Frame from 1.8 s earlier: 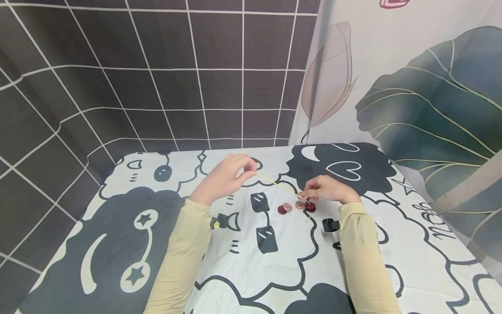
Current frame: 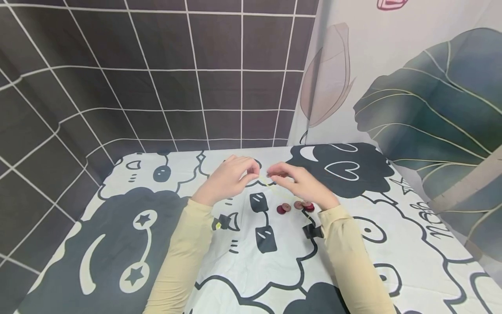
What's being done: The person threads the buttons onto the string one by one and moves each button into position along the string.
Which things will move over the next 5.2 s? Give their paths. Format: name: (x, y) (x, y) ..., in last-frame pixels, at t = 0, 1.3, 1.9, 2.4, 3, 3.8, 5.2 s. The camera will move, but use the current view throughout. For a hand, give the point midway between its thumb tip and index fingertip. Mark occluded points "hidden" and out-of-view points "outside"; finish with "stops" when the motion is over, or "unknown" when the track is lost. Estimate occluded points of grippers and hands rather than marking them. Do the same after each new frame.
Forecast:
thin yellow string: (287, 188) (297, 194) (301, 194) (305, 196) stops
pink button: (285, 207) (285, 207) (285, 207) (285, 207) (283, 208) (273, 203) (270, 187)
left hand: (260, 175) (265, 186) (281, 207) (292, 222) (289, 218) (281, 206) (278, 191)
right hand: (274, 177) (279, 186) (285, 190) (289, 191) (290, 191) (294, 191) (295, 190)

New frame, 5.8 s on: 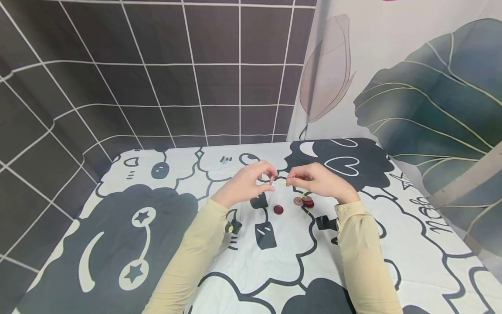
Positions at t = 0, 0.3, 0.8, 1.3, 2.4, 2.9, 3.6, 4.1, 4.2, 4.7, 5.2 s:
thin yellow string: (306, 194) (305, 193) (303, 193) (303, 192) (302, 192) (302, 193) (300, 193) (299, 193) (300, 193) (296, 187) (294, 184)
pink button: (272, 180) (273, 179) (273, 179) (274, 179) (275, 179) (276, 179) (278, 179) (280, 178) (282, 176) (287, 175) (292, 176)
left hand: (278, 183) (280, 182) (279, 182) (279, 183) (281, 184) (281, 182) (280, 183) (278, 182) (277, 181) (272, 174) (269, 175)
right hand: (293, 185) (291, 183) (287, 182) (287, 182) (286, 181) (284, 184) (282, 181) (285, 181) (287, 180) (295, 180) (301, 180)

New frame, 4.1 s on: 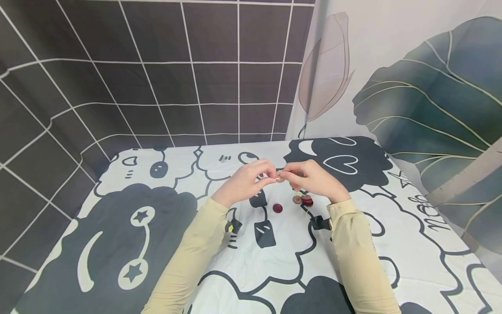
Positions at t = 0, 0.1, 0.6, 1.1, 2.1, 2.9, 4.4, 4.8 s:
thin yellow string: (298, 192) (299, 192) (295, 186) (293, 182) (288, 183) (287, 184) (292, 191) (293, 191)
pink button: (279, 177) (281, 175) (286, 174) (291, 175) (300, 186) (305, 196) (306, 200) (306, 200)
left hand: (277, 180) (276, 179) (271, 173) (268, 173) (259, 179) (258, 180) (263, 180) (266, 183)
right hand: (285, 180) (286, 179) (295, 179) (300, 179) (306, 189) (318, 195) (272, 182) (276, 182)

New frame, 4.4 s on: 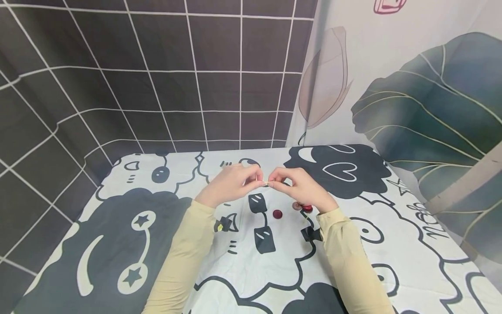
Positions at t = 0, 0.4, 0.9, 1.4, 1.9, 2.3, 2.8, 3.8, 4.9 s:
thin yellow string: (292, 195) (293, 196) (298, 199) (299, 200) (298, 200) (299, 201) (297, 201) (296, 202) (295, 206)
dark red button: (277, 214) (277, 214) (277, 214) (276, 213) (270, 214) (266, 212) (260, 216) (259, 203) (262, 194)
left hand: (264, 184) (267, 187) (276, 203) (283, 222) (275, 223) (272, 218) (265, 218) (264, 209) (268, 197)
right hand: (273, 186) (276, 187) (280, 189) (281, 191) (282, 193) (283, 193) (283, 194) (283, 196) (275, 199)

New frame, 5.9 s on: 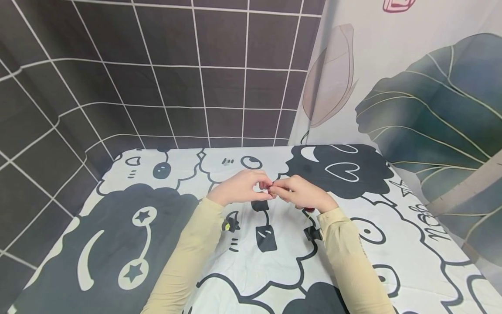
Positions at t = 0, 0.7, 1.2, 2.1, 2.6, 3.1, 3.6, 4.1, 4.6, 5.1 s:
thin yellow string: (298, 207) (297, 205) (297, 202) (296, 199) (295, 196) (281, 187) (285, 187) stops
dark red button: (270, 189) (272, 188) (273, 187) (274, 186) (279, 185) (285, 189) (291, 191) (296, 192) (300, 195) (304, 198)
left hand: (275, 196) (276, 190) (272, 189) (267, 186) (266, 185) (264, 184) (261, 182) stops
right hand: (277, 196) (277, 192) (278, 189) (282, 189) (286, 189) (292, 191) (298, 192) (304, 192) (307, 195) (313, 198)

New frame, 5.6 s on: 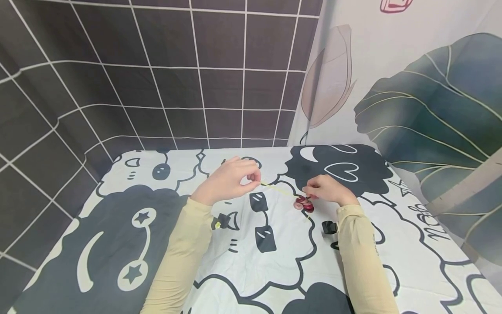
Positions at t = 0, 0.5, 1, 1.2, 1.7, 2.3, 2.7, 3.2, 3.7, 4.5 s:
thin yellow string: (288, 188) (290, 191) (272, 188) (267, 185) (294, 195) (300, 193) (303, 195) (307, 196) stops
pink button: (298, 205) (298, 205) (298, 205) (298, 205) (298, 205) (298, 205) (298, 205) (298, 205) (298, 207) (289, 211)
left hand: (259, 182) (260, 183) (260, 183) (260, 183) (266, 185) (272, 196) (289, 214) (303, 221) (303, 223) (293, 224)
right hand: (312, 194) (283, 188) (271, 185) (272, 187) (277, 188) (287, 184) (290, 185) (293, 186) stops

